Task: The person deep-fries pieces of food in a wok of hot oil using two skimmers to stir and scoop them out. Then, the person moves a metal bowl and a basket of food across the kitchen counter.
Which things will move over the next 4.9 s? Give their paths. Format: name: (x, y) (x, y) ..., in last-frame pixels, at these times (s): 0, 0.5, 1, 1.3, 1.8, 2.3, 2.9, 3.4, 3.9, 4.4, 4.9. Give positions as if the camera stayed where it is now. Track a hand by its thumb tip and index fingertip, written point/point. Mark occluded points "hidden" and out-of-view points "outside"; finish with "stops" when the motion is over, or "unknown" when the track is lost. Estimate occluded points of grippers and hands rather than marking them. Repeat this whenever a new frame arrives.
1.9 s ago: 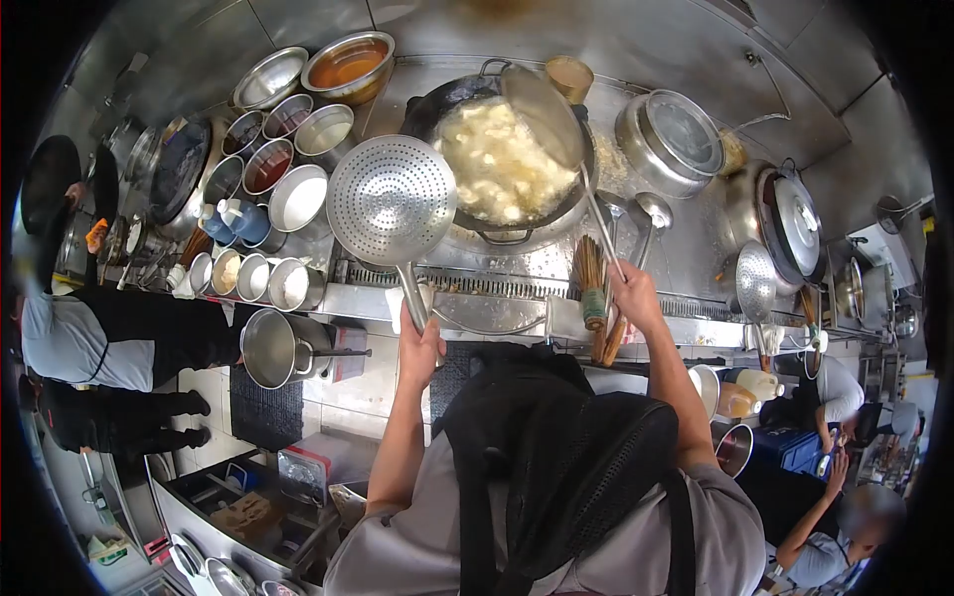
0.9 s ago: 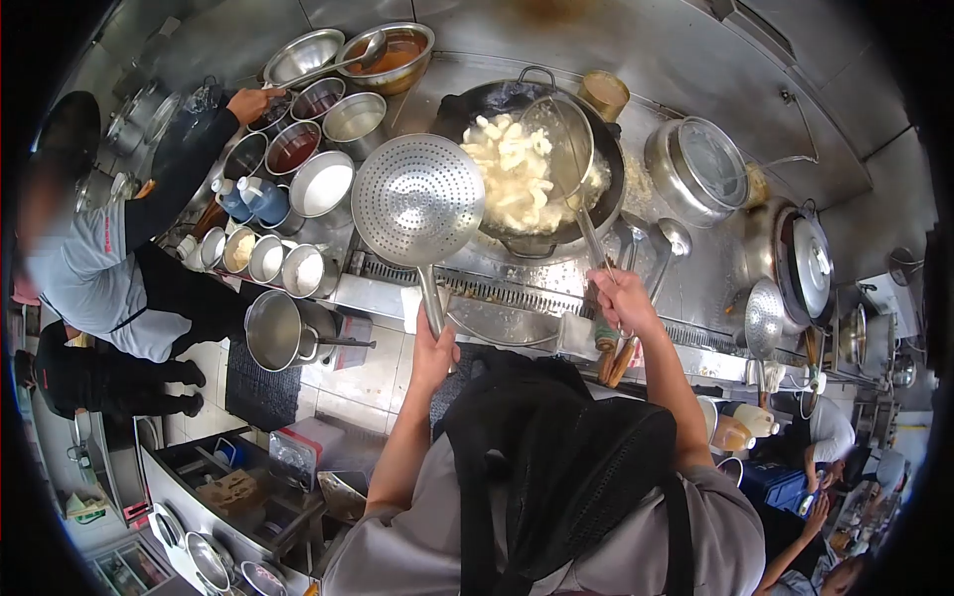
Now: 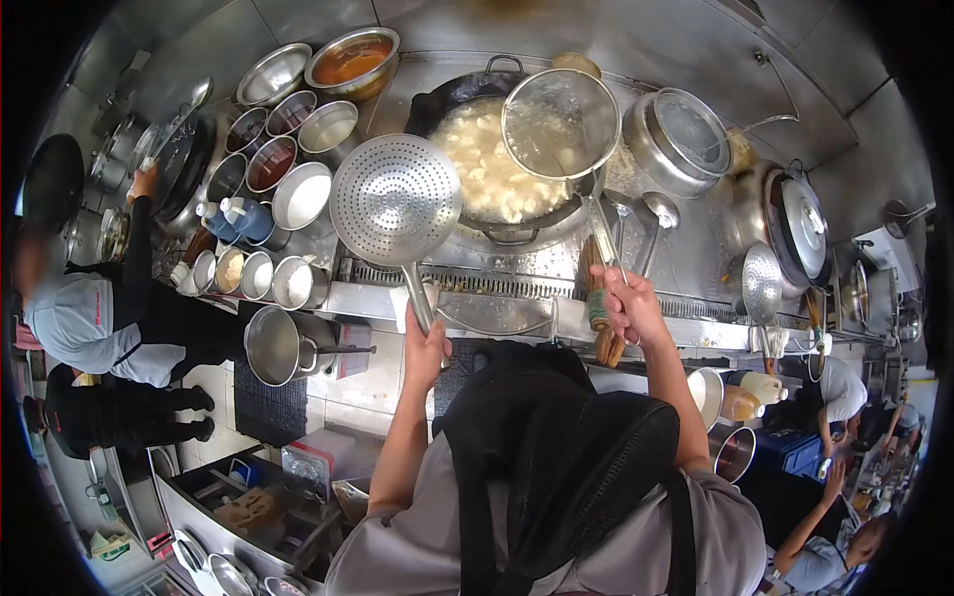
wire mesh skimmer: (560, 124) (646, 137) (548, 127) (520, 156) (589, 99) (568, 109) (507, 127) (494, 123) (478, 167) (535, 115) (574, 87)
batch of pale fried food pieces: (492, 164) (492, 164) (492, 164) (502, 156) (503, 157) (503, 157) (487, 164) (506, 170) (522, 155) (505, 157) (505, 157)
right hand: (611, 270)/(594, 272) (651, 244)/(654, 245) (636, 286)/(621, 292) (619, 295)/(621, 300) (627, 261)/(626, 257) (603, 221)/(595, 227) (569, 250)/(574, 273) (581, 271)/(579, 281) (577, 298)/(583, 304) (602, 273)/(604, 277) (632, 206)/(637, 217)

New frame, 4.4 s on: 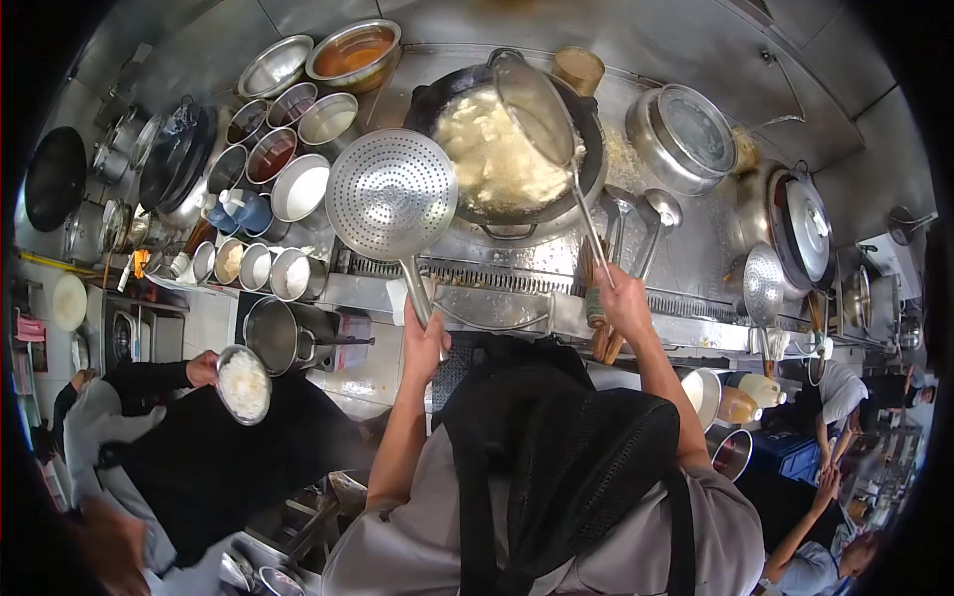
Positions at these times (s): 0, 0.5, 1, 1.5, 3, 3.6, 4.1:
wire mesh skimmer: (534, 109) (575, 82) (526, 120) (505, 126) (495, 157) (521, 147) (581, 82)
batch of pale fried food pieces: (496, 152) (496, 152) (490, 147) (492, 149) (534, 133) (519, 141) (505, 159)
left hand: (440, 315)/(420, 288) (444, 313)/(424, 287) (449, 313)/(426, 287) (450, 311)/(431, 285) stops
right hand: (599, 271)/(601, 275) (632, 203)/(637, 214) (587, 204)/(572, 212) (602, 243)/(613, 264) (609, 287)/(611, 298) (609, 277)/(610, 274) (632, 217)/(636, 226)

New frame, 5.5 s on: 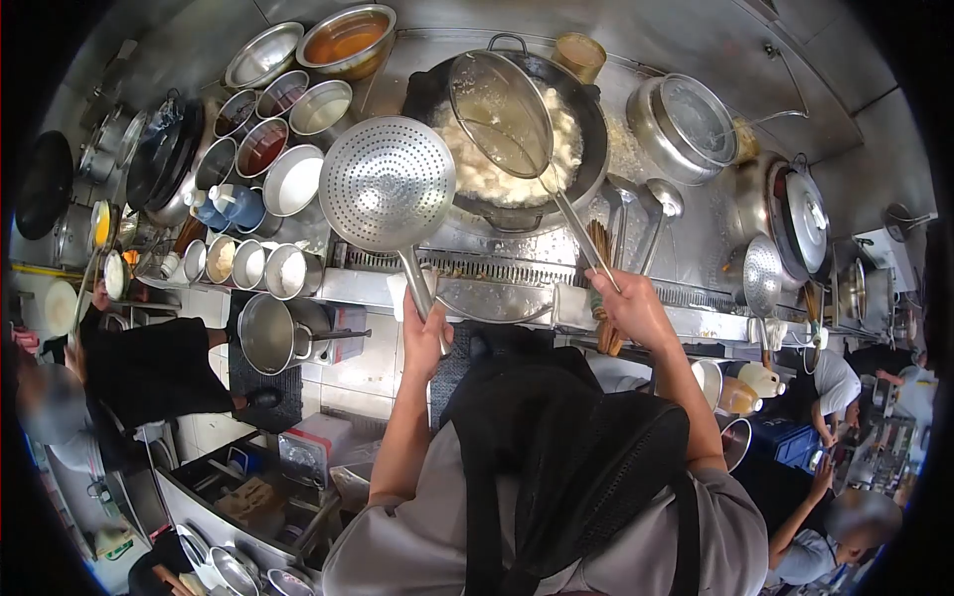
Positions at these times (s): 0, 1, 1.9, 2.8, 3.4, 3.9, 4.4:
perforated metal skimmer: (388, 183) (386, 182) (384, 172) (382, 171) (382, 172) (385, 168) (396, 93)
wire mesh skimmer: (501, 113) (498, 145) (606, 82) (530, 105) (483, 122) (497, 160) (601, 78)
batch of pale fried food pieces: (507, 156) (518, 136) (510, 139) (484, 140) (530, 150) (537, 139) (513, 139)
left hand: (441, 307)/(422, 278) (437, 305)/(419, 279) (433, 299)/(412, 270) (428, 299)/(401, 271) (434, 297)/(409, 269) (436, 291)/(413, 266) (396, 236)/(364, 201)
right hand: (597, 278)/(590, 277) (585, 288)/(590, 295) (624, 246)/(622, 243) (570, 217)/(556, 223) (576, 290)/(577, 306) (598, 314)/(599, 310) (647, 246)/(649, 248)

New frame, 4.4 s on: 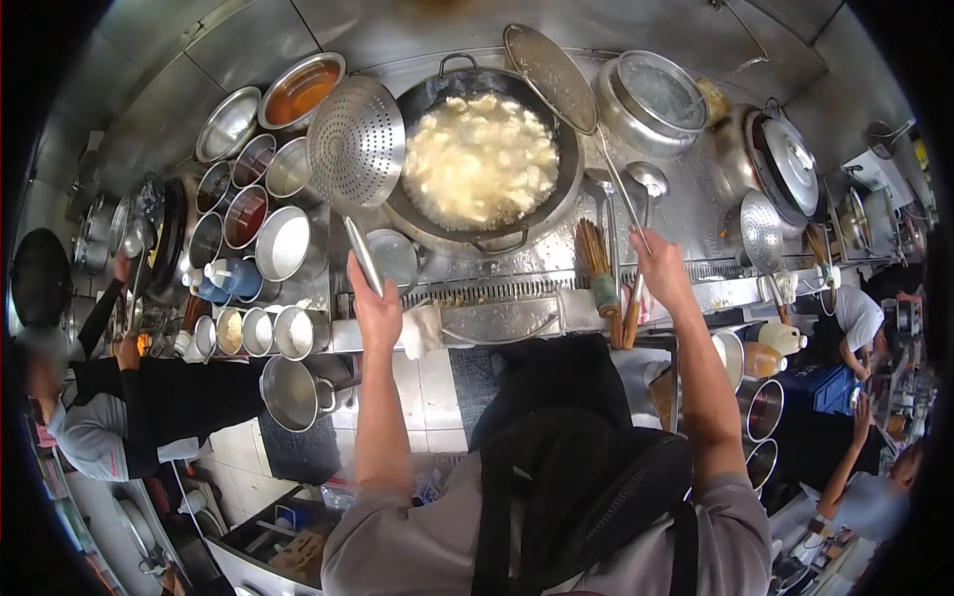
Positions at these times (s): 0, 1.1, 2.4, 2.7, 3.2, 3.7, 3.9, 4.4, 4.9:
perforated metal skimmer: (356, 143) (436, 159) (436, 86) (437, 90) (411, 130) (425, 157) (456, 158) (462, 162) (457, 122)
wire mesh skimmer: (550, 79) (476, 139) (544, 153) (519, 160) (500, 136) (563, 109) (540, 92) (470, 106) (558, 76)
batch of pale fried food pieces: (480, 161) (459, 163) (427, 85) (426, 92) (408, 130) (422, 156) (460, 154) (462, 159) (459, 112)
left hand: (388, 281)/(351, 254) (471, 234)/(471, 241) (458, 185)/(454, 188) (459, 190)/(458, 192) (448, 244)/(441, 245) (467, 252)/(458, 251) (489, 261)/(479, 255) (496, 263)/(489, 259) (471, 228)/(472, 225)
right hand: (634, 237)/(637, 238) (555, 265)/(562, 272) (623, 242)/(612, 255) (600, 237)/(587, 250) (584, 216)/(570, 230) (663, 230)/(649, 247) (648, 234)/(648, 256) (617, 250)/(619, 249) (629, 193)/(634, 211)

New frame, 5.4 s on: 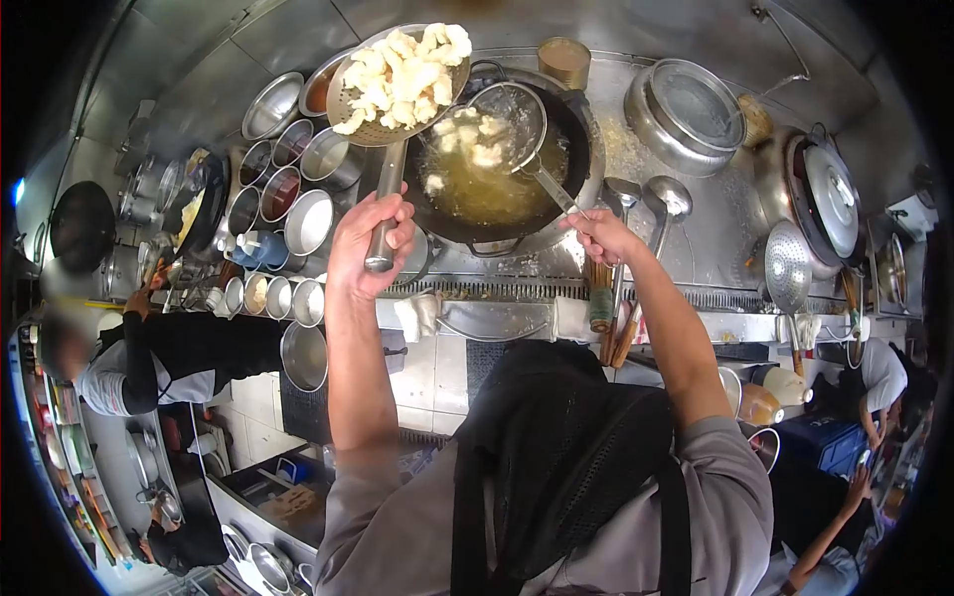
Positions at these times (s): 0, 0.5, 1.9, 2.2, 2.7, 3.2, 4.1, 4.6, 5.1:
perforated metal skimmer: (396, 86) (378, 103) (437, 158) (446, 160) (458, 161) (424, 131) (405, 148) (433, 153) (445, 158)
wire mesh skimmer: (504, 128) (476, 169) (455, 106) (437, 114) (458, 82) (556, 77) (536, 88) (463, 65) (461, 69)
batch of pale fried food pieces: (400, 79) (381, 95) (440, 156) (448, 153) (458, 160) (426, 127) (406, 144) (434, 150) (447, 154)
left hand: (391, 199)/(403, 187) (375, 213)/(385, 203) (459, 232)/(457, 238) (469, 233)/(464, 236) (478, 241)/(473, 246) (426, 237)/(428, 232) (430, 237)/(422, 237) (453, 249)/(447, 243) (464, 254)/(459, 253)
right hand: (572, 217)/(563, 226) (573, 247)/(560, 259) (582, 242)/(576, 257) (566, 247)/(580, 271) (577, 233)/(583, 254) (611, 194)/(611, 213) (605, 218)/(591, 232) (560, 221)/(554, 235) (566, 232)/(563, 240)

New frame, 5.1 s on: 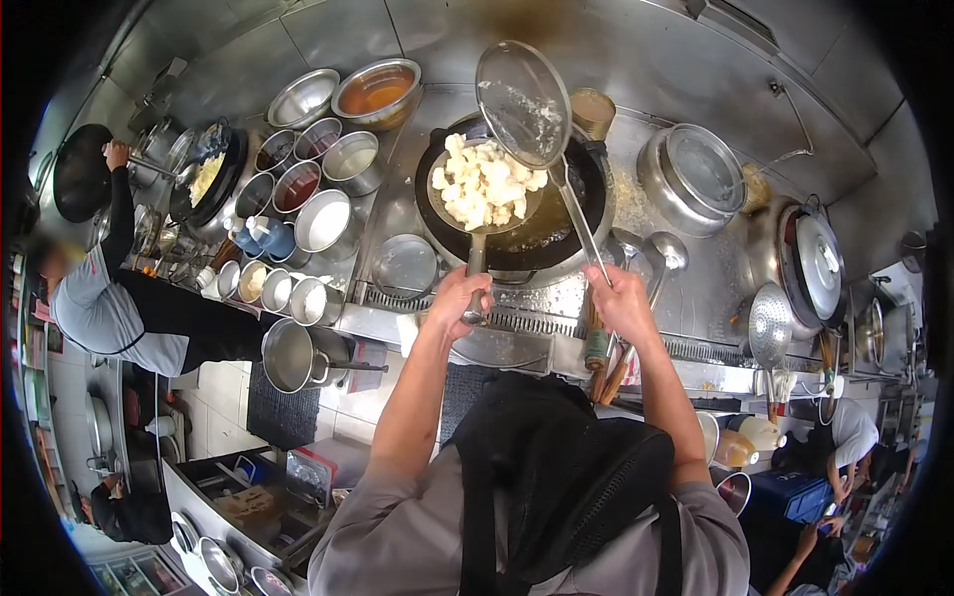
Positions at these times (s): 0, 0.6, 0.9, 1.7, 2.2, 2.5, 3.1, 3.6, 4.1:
perforated metal skimmer: (484, 183) (483, 186) (465, 173) (435, 177) (382, 242) (383, 270) (386, 269) stops
wire mesh skimmer: (523, 104) (635, 119) (645, 157) (659, 122) (654, 138) (639, 166) (636, 135) (578, 158) (499, 178)
batch of pale fried food pieces: (486, 180) (485, 180) (468, 168) (435, 175) (384, 237) (384, 268) (385, 267) stops
left hand: (489, 277)/(484, 275) (487, 284)/(481, 277) (467, 279)/(466, 270) (440, 292)/(442, 274) (395, 355)/(393, 345) (393, 373)/(391, 364) (387, 357)/(386, 351) (410, 327)/(397, 319) (426, 330)/(411, 321)
right hand: (590, 270)/(585, 277) (654, 243)/(635, 246) (654, 259)/(658, 261) (660, 251)/(659, 256) (651, 260)/(652, 267) (647, 274)/(646, 282) (650, 270)/(648, 273) (655, 249)/(654, 221) (585, 254)/(582, 238)

